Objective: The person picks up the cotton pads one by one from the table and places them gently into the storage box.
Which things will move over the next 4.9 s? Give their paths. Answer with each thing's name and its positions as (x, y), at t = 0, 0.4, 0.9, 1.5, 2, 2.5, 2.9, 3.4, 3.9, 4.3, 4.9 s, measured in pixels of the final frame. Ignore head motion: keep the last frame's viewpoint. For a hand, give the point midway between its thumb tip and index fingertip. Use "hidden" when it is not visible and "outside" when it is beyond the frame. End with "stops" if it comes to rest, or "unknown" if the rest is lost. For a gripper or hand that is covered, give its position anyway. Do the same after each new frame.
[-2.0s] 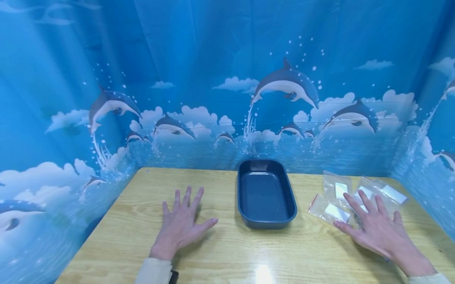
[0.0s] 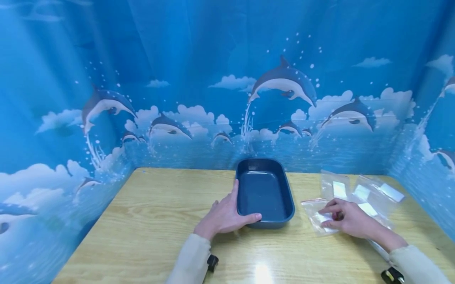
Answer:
small clear bag with cotton pad: (321, 215) (322, 215) (320, 213) (318, 201) (311, 194) (298, 188) (283, 185) (267, 186) (262, 191) (261, 200) (261, 200)
right hand: (319, 220) (322, 218) (322, 215) (320, 204) (312, 197) (299, 191) (286, 188) (268, 188) (265, 194) (261, 190) (264, 187)

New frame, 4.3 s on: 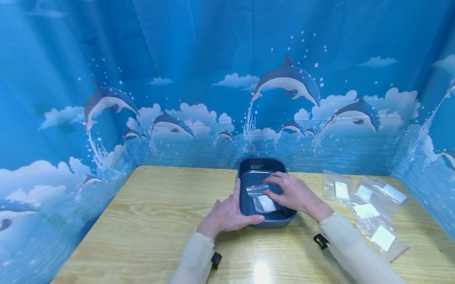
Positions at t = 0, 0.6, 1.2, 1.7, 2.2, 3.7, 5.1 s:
right hand: (263, 189) (267, 187) (281, 185) (296, 183) (307, 183) (333, 181) (335, 190)

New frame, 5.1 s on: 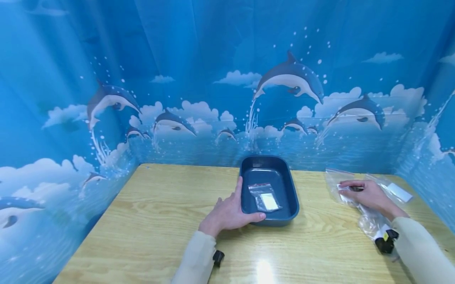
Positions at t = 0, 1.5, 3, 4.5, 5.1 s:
clear zip bag with cotton pad: (344, 189) (342, 188) (314, 183) (276, 184) (272, 188)
right hand: (338, 189) (337, 187) (312, 184) (275, 185) (270, 190)

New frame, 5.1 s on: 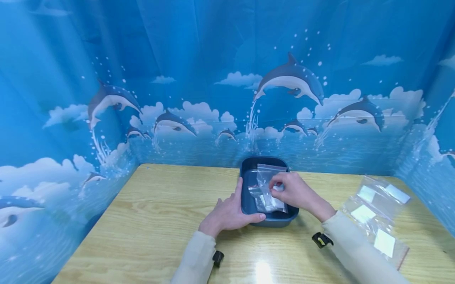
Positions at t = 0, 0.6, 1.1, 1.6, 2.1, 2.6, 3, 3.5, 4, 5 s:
right hand: (270, 191) (268, 185) (273, 186) (289, 187) (311, 190) (335, 194) (355, 202) (374, 225) (372, 239) (373, 237)

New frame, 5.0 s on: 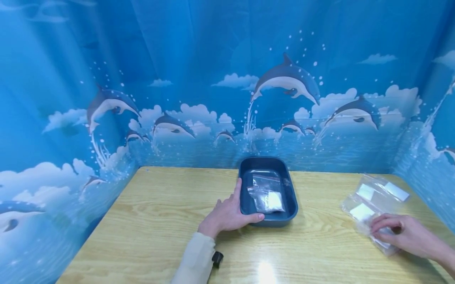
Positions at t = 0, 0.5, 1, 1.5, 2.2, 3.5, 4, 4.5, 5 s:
clear zip bag with cotton pad: (380, 236) (371, 225) (353, 210) (335, 200) (309, 189) (267, 182) (262, 187) stops
right hand: (372, 235) (366, 224) (349, 208) (331, 200) (308, 190) (266, 182) (260, 185) (259, 178) (275, 177)

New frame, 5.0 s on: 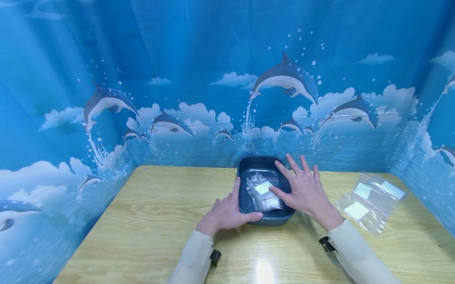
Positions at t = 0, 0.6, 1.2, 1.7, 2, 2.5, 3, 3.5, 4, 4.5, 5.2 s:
clear zip bag with cotton pad: (360, 211) (360, 211) (360, 211) (360, 211) (360, 211) (360, 211) (355, 210) (354, 209) (352, 210) (353, 210) (347, 206)
right hand: (274, 176) (304, 180) (328, 186) (344, 193) (354, 198) (360, 203) (357, 210) (356, 214) (357, 216) (358, 217) (351, 210)

